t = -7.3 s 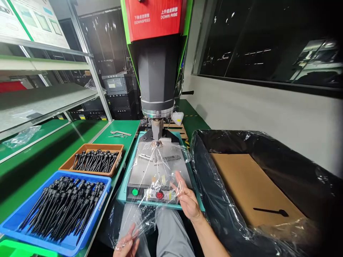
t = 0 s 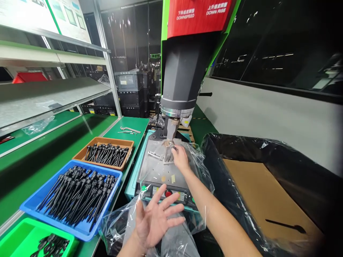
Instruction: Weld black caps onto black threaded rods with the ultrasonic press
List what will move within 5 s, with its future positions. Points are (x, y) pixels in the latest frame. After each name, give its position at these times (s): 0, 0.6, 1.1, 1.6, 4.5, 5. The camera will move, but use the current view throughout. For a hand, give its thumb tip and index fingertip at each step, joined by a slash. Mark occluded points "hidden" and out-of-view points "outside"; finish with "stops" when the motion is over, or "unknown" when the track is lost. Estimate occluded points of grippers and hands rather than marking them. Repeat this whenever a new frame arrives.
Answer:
clear plastic film sheet: (166, 184) (168, 170) stops
black threaded rod: (173, 151) (225, 230) (193, 209) (176, 208) hidden hidden
small black cap: hidden hidden hidden hidden outside (118, 207)
left hand: (139, 201)/(166, 187) outside (181, 229)/(182, 216) (175, 224)/(177, 225) outside (117, 212)/(113, 208)
right hand: (172, 149)/(172, 147) (226, 241)/(226, 231) (191, 209)/(193, 199) (177, 207)/(177, 193) unknown

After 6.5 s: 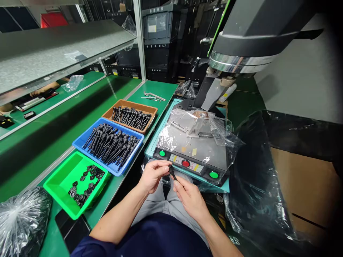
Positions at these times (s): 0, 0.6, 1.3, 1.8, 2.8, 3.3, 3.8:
clear plastic film sheet: (195, 140) (195, 140) (195, 140) (195, 140) (202, 161) (199, 158) (188, 156)
black threaded rod: (174, 176) (175, 176) (192, 199) (172, 201) (205, 118) (202, 118) (200, 121)
small black cap: (170, 167) (173, 167) (189, 185) (195, 159) (207, 115) stops
left hand: (169, 167)/(167, 166) (172, 167)/(170, 167) (178, 191)/(175, 183) (172, 178)/(171, 180) unknown
right hand: (174, 181)/(170, 184) (175, 180)/(169, 182) (190, 186)/(185, 185) (173, 191)/(173, 188) (202, 116)/(204, 113) (203, 113)/(201, 113) (218, 131)/(218, 125)

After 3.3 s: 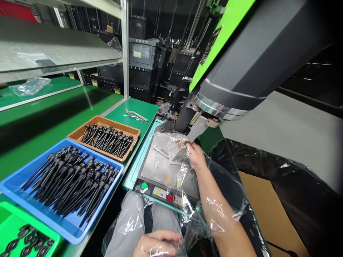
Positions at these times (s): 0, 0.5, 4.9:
clear plastic film sheet: (182, 189) (172, 189) (165, 179)
right hand: (187, 143)/(184, 141) (201, 163)/(199, 155) (208, 207)/(199, 198)

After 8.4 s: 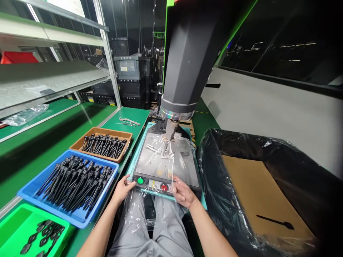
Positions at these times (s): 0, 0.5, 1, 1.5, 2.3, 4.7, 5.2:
black threaded rod: (166, 148) (169, 145) (168, 143) (184, 173) (170, 191) hidden hidden
small black cap: hidden (172, 141) (171, 137) (173, 150) (177, 187) hidden hidden
small black cap: hidden hidden hidden hidden hidden (33, 253) (62, 225)
left hand: (135, 181)/(131, 175) (136, 179)/(134, 171) (136, 174)/(133, 168) (135, 173)/(132, 168) (162, 204)/(166, 190) outside/(45, 256) (61, 230)/(71, 222)
right hand: (173, 183)/(167, 178) (171, 145)/(173, 142) (168, 137)/(169, 136) (181, 161)/(182, 164) (173, 194)/(174, 184) unknown

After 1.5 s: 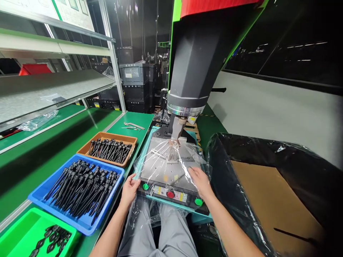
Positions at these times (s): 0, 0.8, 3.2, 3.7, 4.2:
black threaded rod: (192, 180) (178, 197) hidden hidden hidden
small black cap: (179, 156) (185, 194) hidden hidden hidden
small black cap: hidden hidden outside (69, 230) (129, 209)
left hand: (140, 179)/(137, 173) (170, 213)/(173, 198) outside (68, 236)/(77, 227) (134, 215)/(133, 203)
right hand: (188, 168)/(188, 170) (181, 203)/(182, 192) unknown

